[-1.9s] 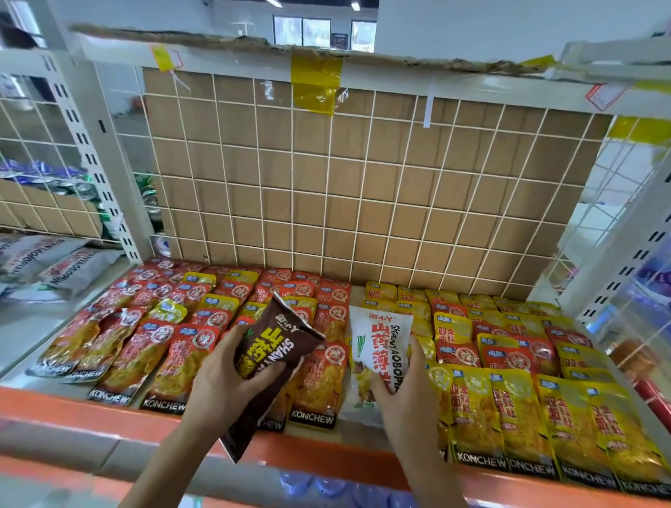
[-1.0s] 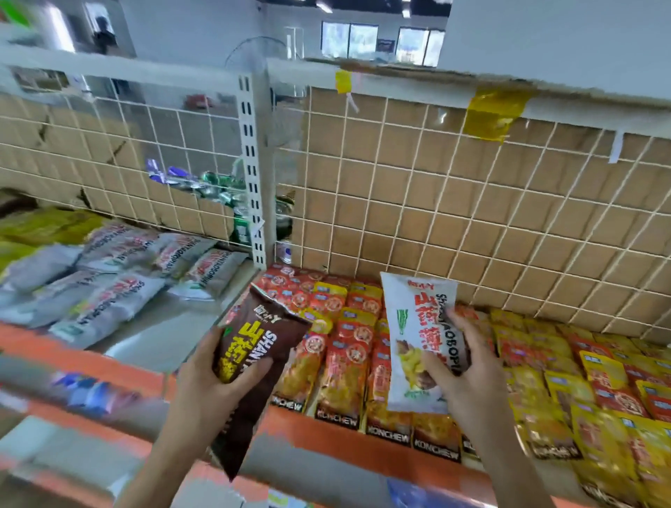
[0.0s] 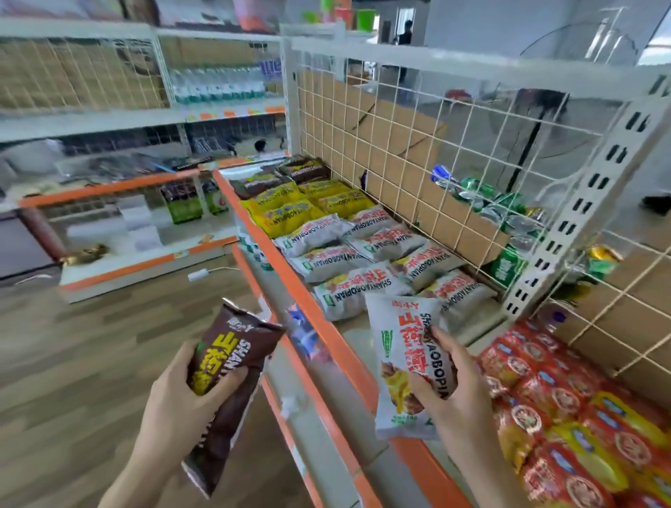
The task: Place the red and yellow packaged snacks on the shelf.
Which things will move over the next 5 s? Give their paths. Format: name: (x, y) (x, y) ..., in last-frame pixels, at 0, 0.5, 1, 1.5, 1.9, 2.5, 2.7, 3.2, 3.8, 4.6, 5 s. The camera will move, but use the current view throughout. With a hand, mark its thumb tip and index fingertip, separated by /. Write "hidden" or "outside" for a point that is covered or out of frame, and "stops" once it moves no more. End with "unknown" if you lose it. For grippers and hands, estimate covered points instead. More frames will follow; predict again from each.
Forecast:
brown yam chip bag: (225, 390) (249, 304) (289, 266) (297, 267) (252, 261) (189, 234) (182, 219) (200, 204) (238, 183) (264, 195) (262, 196)
white yam chip bag: (409, 363) (381, 300) (378, 298) (374, 303) (371, 304) hidden hidden hidden hidden hidden hidden
left hand: (244, 373)/(217, 357) (252, 278)/(244, 273) (291, 240)/(291, 229) (293, 244)/(298, 231) (247, 231)/(250, 227) (183, 204)/(174, 200) (178, 189)/(168, 181) (198, 176)/(188, 171) (236, 155)/(234, 155) (256, 163)/(267, 152) (253, 159)/(266, 159)
right hand: (402, 371)/(424, 328) (385, 312)/(408, 285) (384, 307)/(421, 295) (381, 308)/(428, 302) (363, 268)/(395, 243) (280, 224)/(296, 200) (264, 215)/(279, 193) (262, 185)/(278, 173) (274, 168)/(294, 163) (273, 168)/(295, 169) (270, 173)/(291, 171)

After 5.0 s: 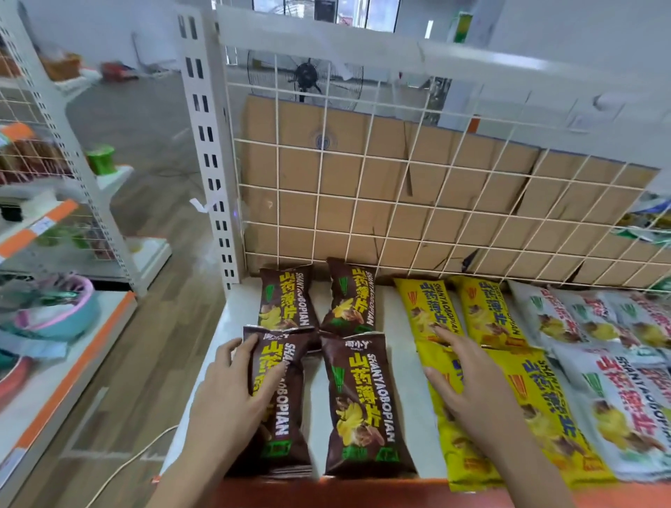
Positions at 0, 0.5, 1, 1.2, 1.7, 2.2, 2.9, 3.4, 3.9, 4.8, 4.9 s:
left hand: (284, 361)/(260, 330) (297, 301)/(295, 277) (325, 317)/(304, 269) (323, 319)/(308, 270) (319, 317)/(305, 265) (286, 295)/(276, 270) (320, 413)/(276, 328) (318, 416)/(265, 337) (320, 373)/(316, 343) (353, 327)/(346, 333) (354, 318)/(350, 325)
right hand: (423, 366)/(428, 327) (358, 302)/(368, 267) (321, 312)/(335, 266) (319, 317)/(333, 269) (315, 311)/(335, 264) (330, 312)/(339, 279) (297, 321)/(300, 329) (331, 314)/(333, 303) (335, 390)/(385, 334) (322, 434)/(367, 377) (317, 441)/(365, 381)

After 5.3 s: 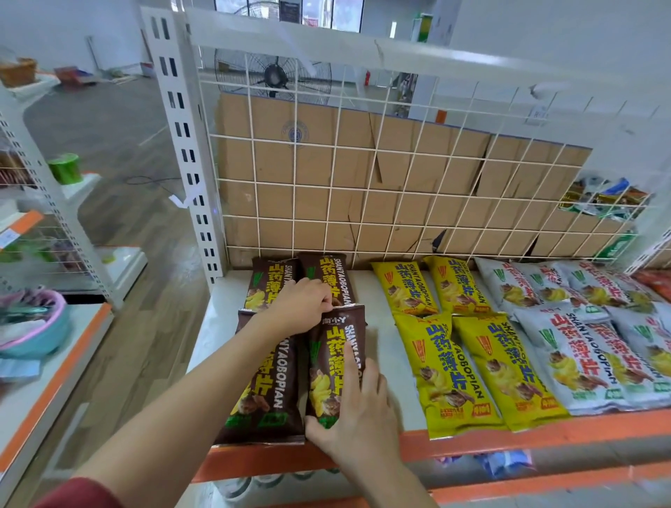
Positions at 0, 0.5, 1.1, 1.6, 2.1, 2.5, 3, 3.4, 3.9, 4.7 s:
left hand: (331, 299)/(329, 303) (287, 295)/(284, 278) (295, 364)/(286, 316) (311, 428)/(308, 359) (271, 303)/(254, 280) (274, 312)/(251, 284) (277, 311)/(249, 283) (283, 294)/(257, 271) (421, 295)/(402, 266) (431, 309)/(387, 266)
right hand: (306, 406)/(350, 334) (339, 361)/(365, 307) (315, 367)/(349, 307) (311, 370)/(347, 309) (324, 325)/(354, 295) (320, 333)/(353, 290) (323, 330)/(354, 288) (344, 314)/(369, 267) (458, 294)/(468, 264) (433, 309)/(442, 263)

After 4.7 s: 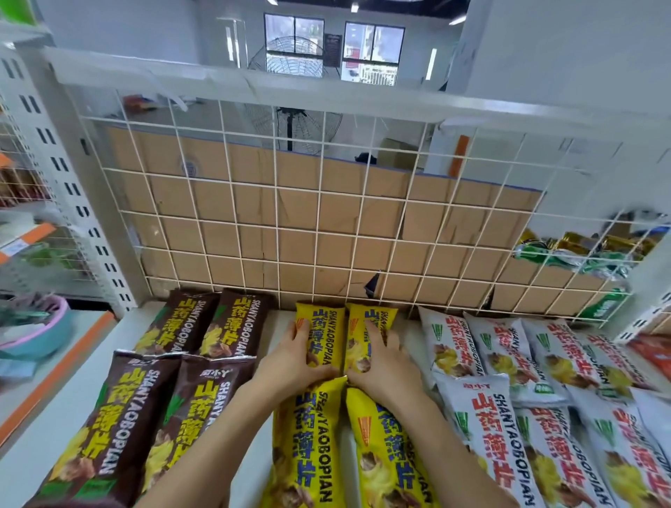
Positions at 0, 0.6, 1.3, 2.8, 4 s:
yellow yam chip bag: (309, 445) (309, 445) (309, 445) (309, 445) (304, 461)
left hand: (339, 367)/(306, 310) (339, 361)/(308, 308) (343, 382)/(337, 315) (338, 348)/(335, 308) (343, 506)/(331, 403)
right hand: (342, 367)/(366, 313) (343, 363)/(362, 308) (341, 354)/(350, 302) (343, 352)/(355, 304) (309, 377)/(315, 385)

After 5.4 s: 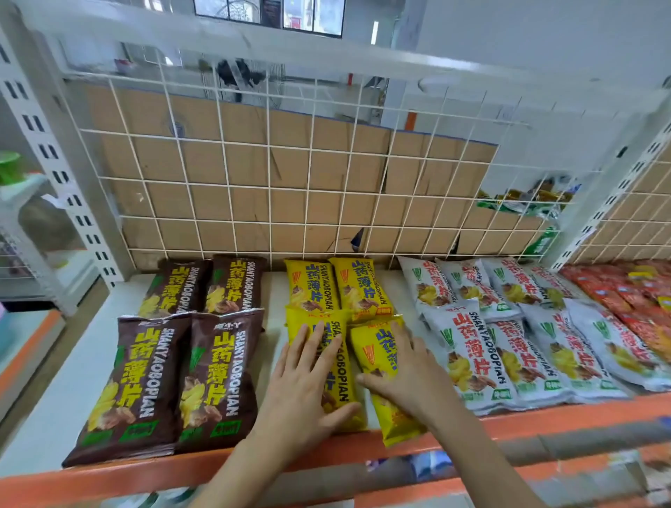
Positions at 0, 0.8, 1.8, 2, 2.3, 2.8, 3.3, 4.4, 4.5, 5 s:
yellow yam chip bag: (390, 375) (382, 348) (381, 357) (381, 358) (382, 357) (383, 360) (383, 351) stops
left hand: (357, 405)/(339, 338) (373, 294)/(377, 289) (346, 302)/(348, 286) (338, 347)/(318, 306) (339, 365)/(308, 319) (342, 366)/(312, 319) (339, 353)/(326, 309) (436, 297)/(427, 271) (448, 293)/(437, 267) (479, 289)/(440, 262)
right hand: (357, 371)/(393, 316) (364, 355)/(398, 307) (354, 404)/(399, 332) (357, 398)/(400, 330) (357, 400)/(401, 335) (357, 401)/(394, 341) (414, 362)/(425, 322) (498, 290)/(496, 262) (488, 286)/(484, 256) (448, 287)/(448, 257)

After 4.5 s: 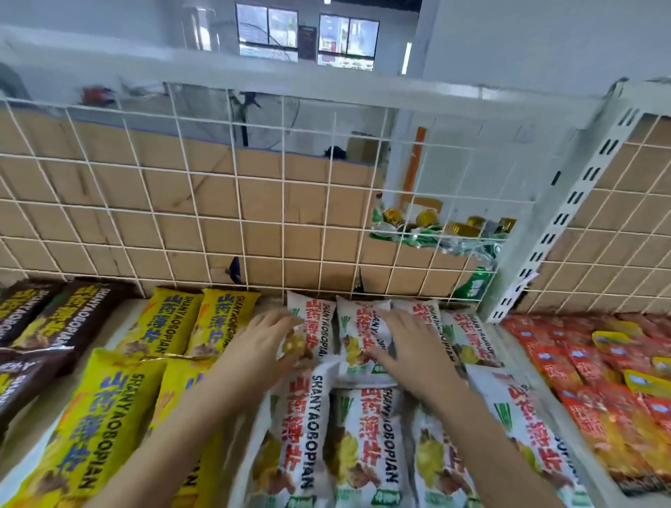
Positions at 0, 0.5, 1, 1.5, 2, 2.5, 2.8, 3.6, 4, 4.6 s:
white yam chip bag: (294, 435) (294, 435) (294, 435) (294, 435) (294, 435) (294, 435) (294, 435) (294, 435) (294, 448) (300, 427)
left hand: (305, 345)/(306, 311) (346, 343)/(333, 302) (342, 355)/(325, 298) (333, 326)/(324, 297) (359, 314)/(368, 304) (360, 315)/(360, 305) (358, 311)/(360, 307) (327, 319)/(336, 293) (318, 428)/(316, 358) (339, 488)/(329, 406)
right hand: (365, 339)/(374, 300) (334, 333)/(346, 296) (338, 342)/(357, 295) (352, 323)/(373, 301) (344, 363)/(376, 310) (347, 375)/(372, 313) (342, 372)/(371, 311) (353, 349)/(374, 310) (335, 358)/(331, 348) (313, 347)/(322, 362)

